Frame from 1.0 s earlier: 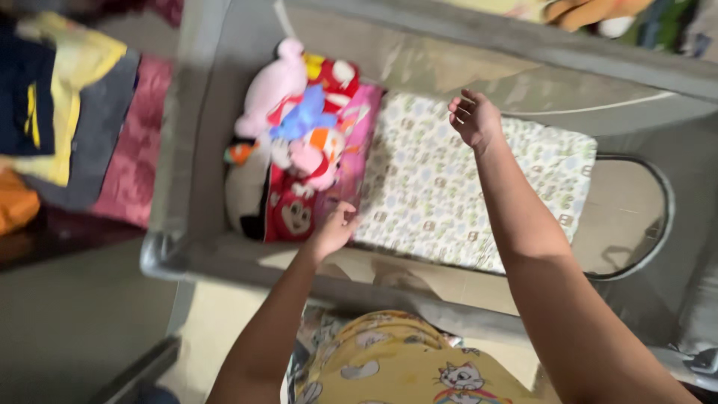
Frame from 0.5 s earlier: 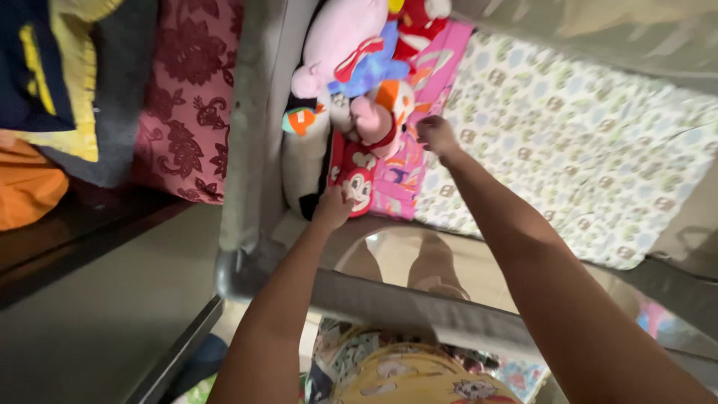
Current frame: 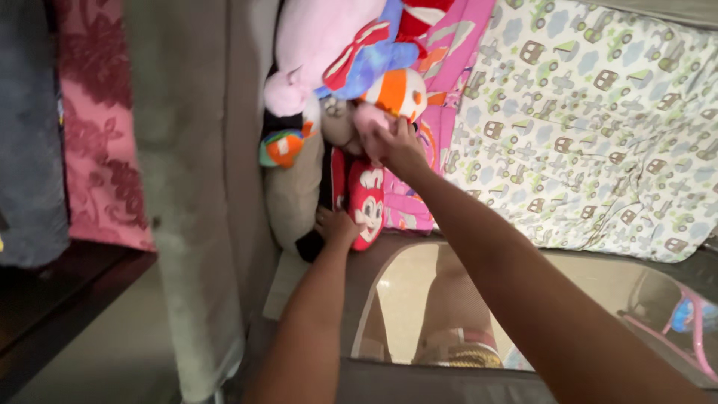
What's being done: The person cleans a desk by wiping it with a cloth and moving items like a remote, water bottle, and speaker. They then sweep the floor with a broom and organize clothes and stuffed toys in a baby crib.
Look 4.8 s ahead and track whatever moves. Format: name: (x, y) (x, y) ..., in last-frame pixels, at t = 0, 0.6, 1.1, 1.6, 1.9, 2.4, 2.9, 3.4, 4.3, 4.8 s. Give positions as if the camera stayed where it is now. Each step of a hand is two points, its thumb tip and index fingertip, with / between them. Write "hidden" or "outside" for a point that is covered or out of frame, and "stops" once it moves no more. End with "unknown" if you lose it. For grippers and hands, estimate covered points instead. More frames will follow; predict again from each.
pink plush toy with red shirt: (374, 127) (685, 167) outside hidden hidden hidden hidden hidden hidden hidden
red Jollibee face-shaped pillow: (367, 208) (510, 238) outside outside outside outside hidden hidden hidden hidden
red square printed pillow: (339, 183) (477, 189) outside outside hidden hidden hidden hidden hidden hidden
orange and white clownfish plush: (397, 93) (397, 93) (397, 93) (397, 93) (397, 93) (397, 93) (397, 93) (397, 93) (385, 104) (409, 141)
blue plush toy: (376, 62) (376, 62) (376, 62) (376, 62) (376, 62) (376, 62) (376, 62) (376, 62) (376, 62) (396, 79)
small grayish-white plush animal: (339, 123) (339, 123) (339, 123) (339, 123) (339, 123) (339, 123) (339, 123) (339, 123) (352, 129) (348, 163)
left hand: (359, 222)/(337, 204) (467, 235)/(457, 211) (658, 301)/(650, 265) (706, 270)/(706, 222) (649, 279)/(650, 228) outside (554, 260)/(546, 246) (360, 212)/(352, 208) (350, 141)/(343, 120) (344, 171)/(342, 171)
right hand: (382, 162)/(372, 130) outside outside outside unknown

